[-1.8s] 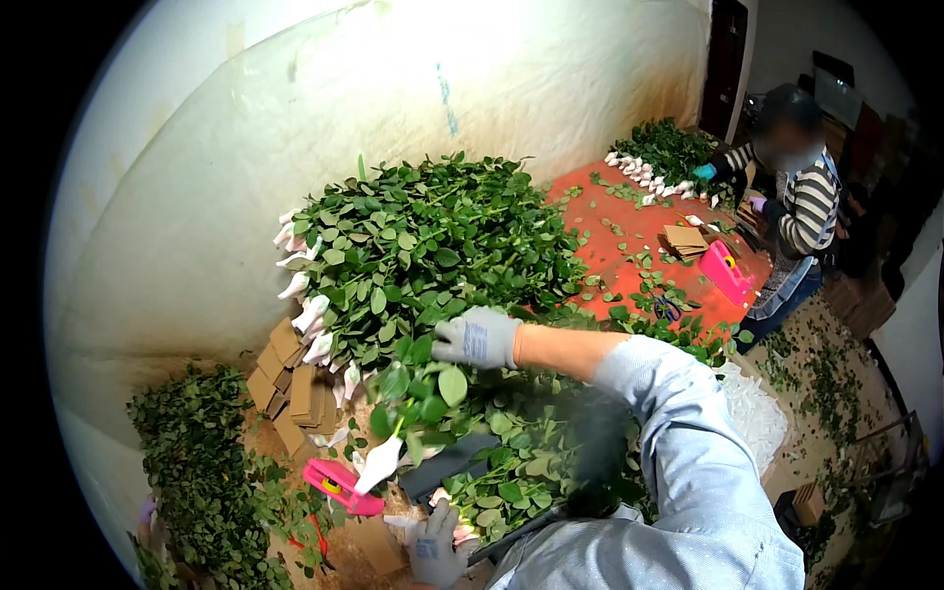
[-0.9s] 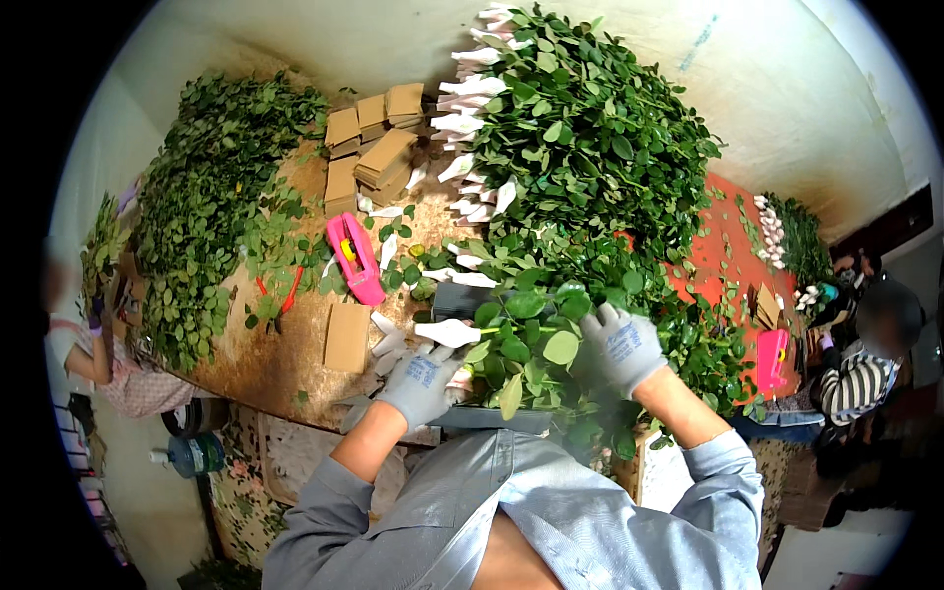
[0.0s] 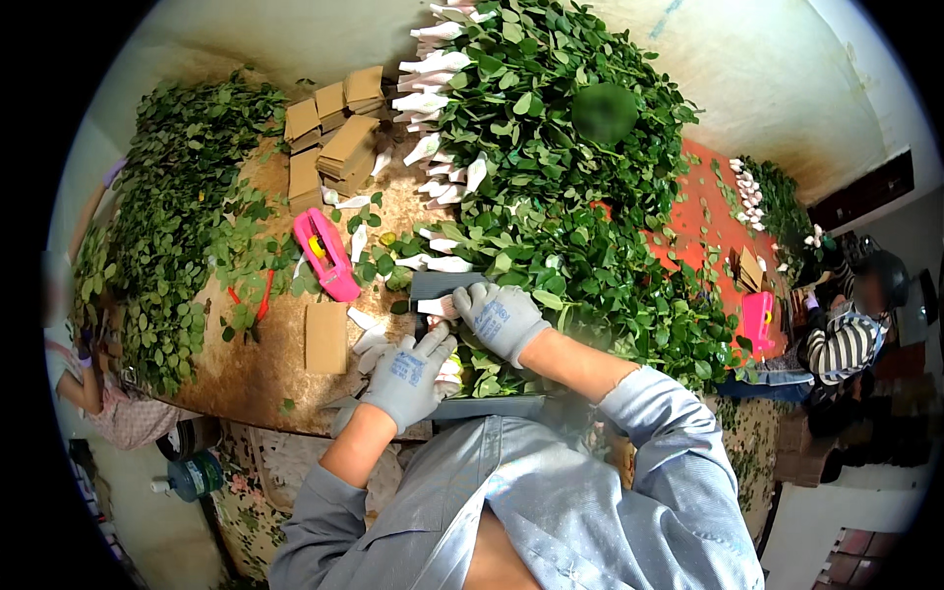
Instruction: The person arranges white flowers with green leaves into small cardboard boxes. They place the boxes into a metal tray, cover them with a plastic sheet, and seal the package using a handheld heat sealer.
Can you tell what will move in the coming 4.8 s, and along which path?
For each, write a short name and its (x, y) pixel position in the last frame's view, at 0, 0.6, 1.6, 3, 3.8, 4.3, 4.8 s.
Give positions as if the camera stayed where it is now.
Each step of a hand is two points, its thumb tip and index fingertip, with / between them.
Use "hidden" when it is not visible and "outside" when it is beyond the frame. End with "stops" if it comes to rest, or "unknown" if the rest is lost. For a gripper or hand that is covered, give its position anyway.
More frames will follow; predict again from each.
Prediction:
pale rose with leafy stem: (499, 311) (513, 286) hidden (472, 305) (478, 300) (485, 303) (495, 306)
left hand: (450, 388)/(449, 345) (417, 306)/(414, 291) (430, 315)/(425, 296) (456, 335)/(442, 323) (454, 328)/(451, 318) (458, 329)/(454, 312) (433, 339)/(415, 314)
right hand: (466, 314)/(471, 302) (451, 308)/(456, 294) (437, 303)/(424, 298) (475, 323)/(459, 293) (474, 314)/(466, 292) (470, 311)/(470, 295) (467, 319)/(456, 292)

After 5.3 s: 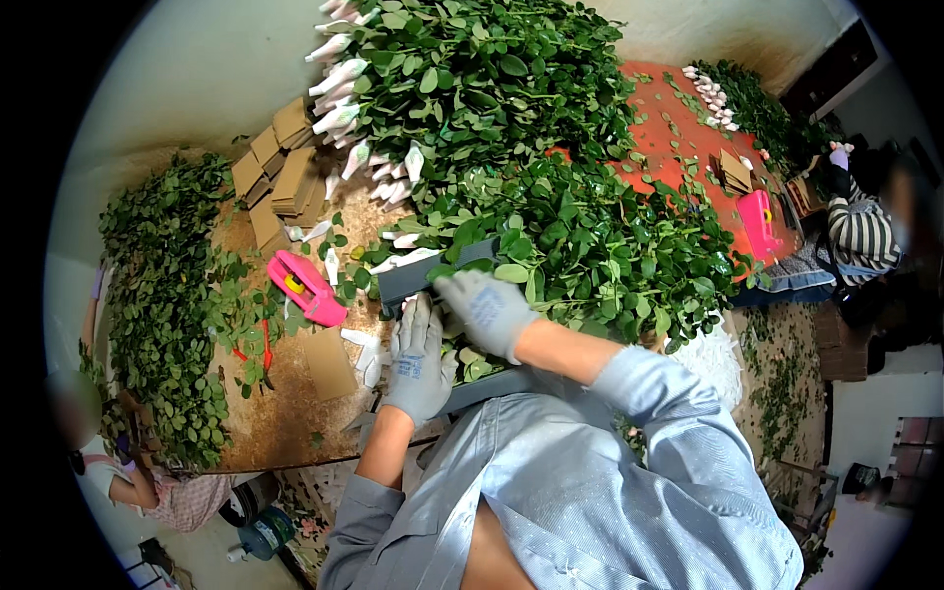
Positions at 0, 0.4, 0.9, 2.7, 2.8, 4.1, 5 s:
bunch of white mesh bud sleeves: (366, 354) (366, 354) (366, 354) (409, 356) (411, 354) hidden hidden
left hand: (450, 358)/(435, 315) (452, 359)/(439, 309) (456, 358)/(443, 310) (412, 364)/(403, 352) (412, 363)/(402, 351) (450, 408)/(439, 382) (462, 386)/(461, 359)
right hand: (461, 308)/(448, 277) (518, 293)/(540, 250) (478, 318)/(475, 273) (455, 359)/(443, 311) (455, 360)/(442, 312) (458, 347)/(438, 330) (468, 338)/(442, 326)

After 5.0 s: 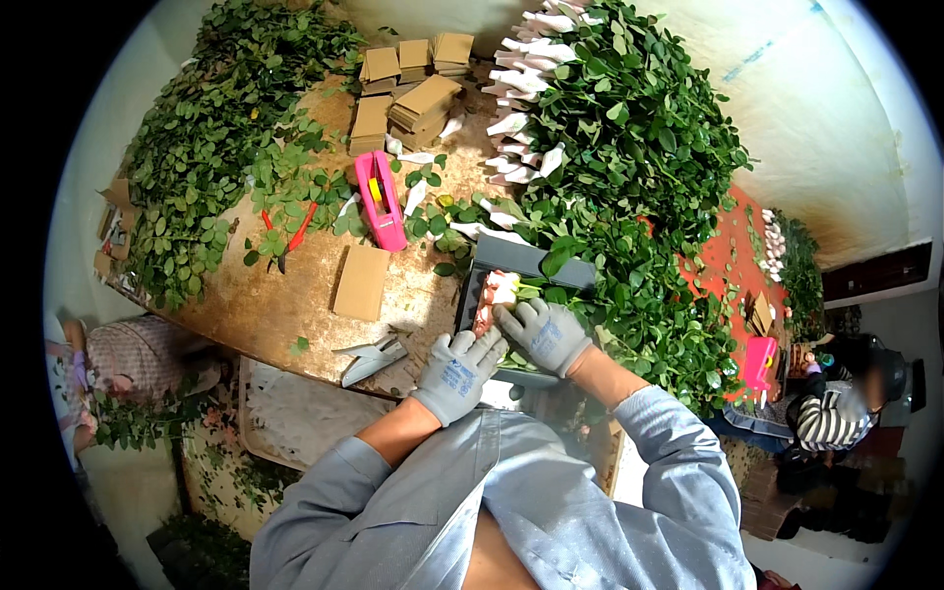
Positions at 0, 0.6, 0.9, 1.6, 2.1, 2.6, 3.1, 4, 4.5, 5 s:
brown cardboard piece: (361, 282) (361, 282) (362, 275) (347, 267) (517, 326) (505, 317) (505, 307) (507, 312) (507, 316) (507, 286)
gray wrapper with clear plastic sheet: (524, 310) (524, 310) (524, 310) (524, 310) (524, 310) (524, 310) (524, 310) (514, 352) (517, 350) (514, 318)
left hand: (488, 369)/(501, 345) (465, 359)/(477, 331) (385, 300)/(360, 264) (357, 288)/(319, 249) (493, 364)/(468, 300) (490, 352)/(504, 310) (484, 350)/(492, 313) (483, 349)/(500, 309) (488, 347)/(503, 309) (472, 320)/(493, 309)
right hand: (517, 331)/(501, 308) (513, 339)/(502, 308) (518, 340)/(505, 302) (519, 332)/(530, 293) (529, 320)/(521, 321) (514, 312)/(531, 313) (508, 342)/(515, 292) (486, 412)/(497, 370) (522, 406)/(525, 393) (522, 312)/(531, 309)

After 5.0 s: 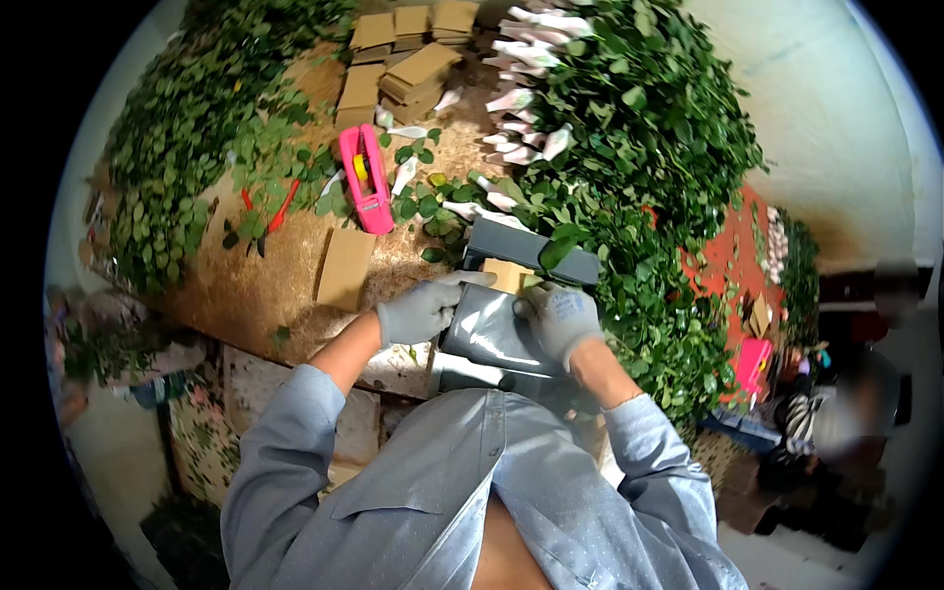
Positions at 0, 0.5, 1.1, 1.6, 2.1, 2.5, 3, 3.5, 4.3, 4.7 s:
gray metal plier stapler: (369, 351) (369, 351) (369, 351) (369, 351) (369, 351) (369, 351) (369, 351) (369, 351) (355, 342) (386, 342)
left hand: (464, 314)/(487, 304) (484, 373)/(506, 346) (487, 368)/(501, 346) (489, 371)/(504, 349) (510, 367)/(517, 341) (509, 369)/(517, 353) (493, 368)/(503, 350) (488, 360)/(509, 344) (360, 377)/(343, 350) (380, 368)/(370, 348)
right hand: (518, 308)/(527, 304) (525, 304)/(535, 304) (535, 274)/(522, 241) (538, 299)/(537, 297) (539, 308)/(550, 305) (543, 313)/(550, 311) (529, 315)/(543, 306) (489, 289)/(506, 295) (511, 286)/(526, 287) (499, 282)/(514, 286)

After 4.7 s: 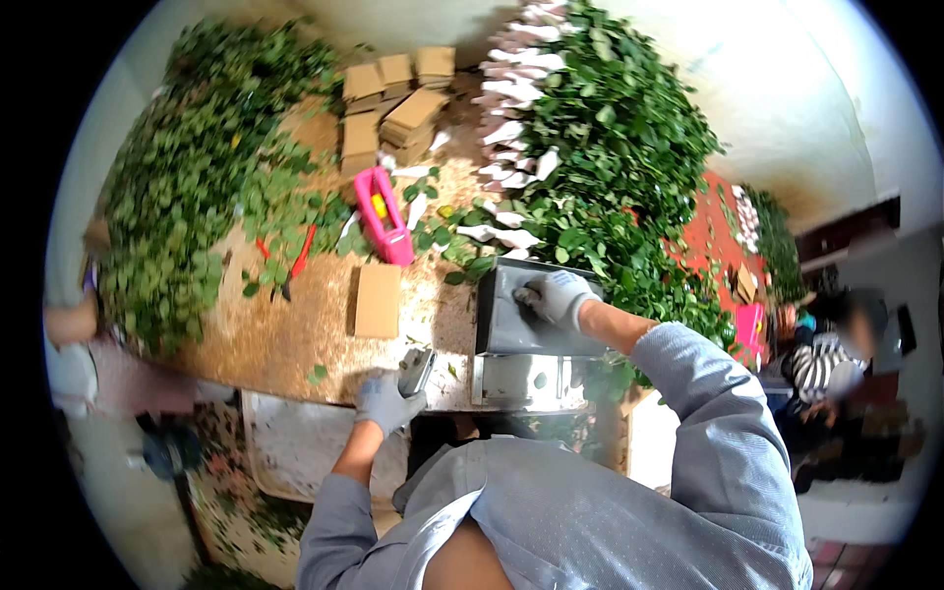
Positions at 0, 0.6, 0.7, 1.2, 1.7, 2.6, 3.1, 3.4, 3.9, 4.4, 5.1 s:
gray wrapper with clear plastic sheet: (540, 310) (515, 312) (516, 313) (514, 316) (539, 314) (542, 313) (548, 307) (542, 311) (521, 311) (539, 312) (526, 314)
gray metal plier stapler: (417, 370) (440, 299) (447, 298) (466, 295) (452, 288) (466, 308) (462, 354) (463, 353) (488, 315) (530, 286) (616, 322)
left hand: (416, 395)/(402, 379) (417, 325)/(429, 304) (422, 322)/(438, 301) (450, 319)/(443, 300) (422, 285)/(425, 274) (444, 295)/(443, 287) (456, 349)/(455, 341) (461, 350)/(459, 346) (510, 342)/(497, 324) (539, 292)/(533, 293) (535, 363)/(557, 314)
right hand: (517, 292)/(527, 296) (504, 298)/(506, 300) (506, 299)/(509, 301) (509, 294)/(511, 301) (522, 293)/(526, 295) (535, 294)/(538, 298) (543, 289)/(547, 296) (532, 292)/(538, 300) (511, 291)/(516, 296) (541, 320)/(550, 281) (624, 352)/(621, 336)

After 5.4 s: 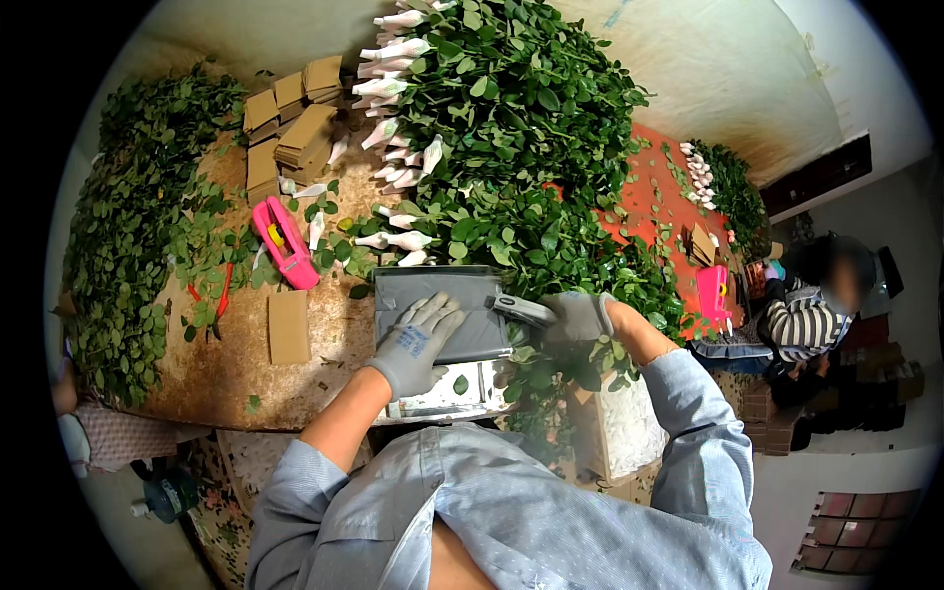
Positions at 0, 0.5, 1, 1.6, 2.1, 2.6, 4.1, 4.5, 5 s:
gray metal plier stapler: (524, 310) (510, 312) (550, 295) (312, 379) (363, 365) (355, 366) stops
left hand: (445, 367)/(461, 312) (444, 369)/(458, 316) (448, 369)/(460, 315) (315, 373)/(321, 358) (377, 384)/(347, 357) (365, 430)/(341, 406) (357, 451)/(349, 439) (356, 461)/(344, 449) (309, 406)/(308, 403)
right hand: (551, 338)/(547, 321) (524, 344)/(532, 319) (553, 329)/(564, 321) (492, 324)/(486, 294) (340, 250)/(337, 244) (301, 238)/(321, 241) (476, 317)/(481, 310) (333, 259)/(335, 250) (296, 240)/(310, 239)

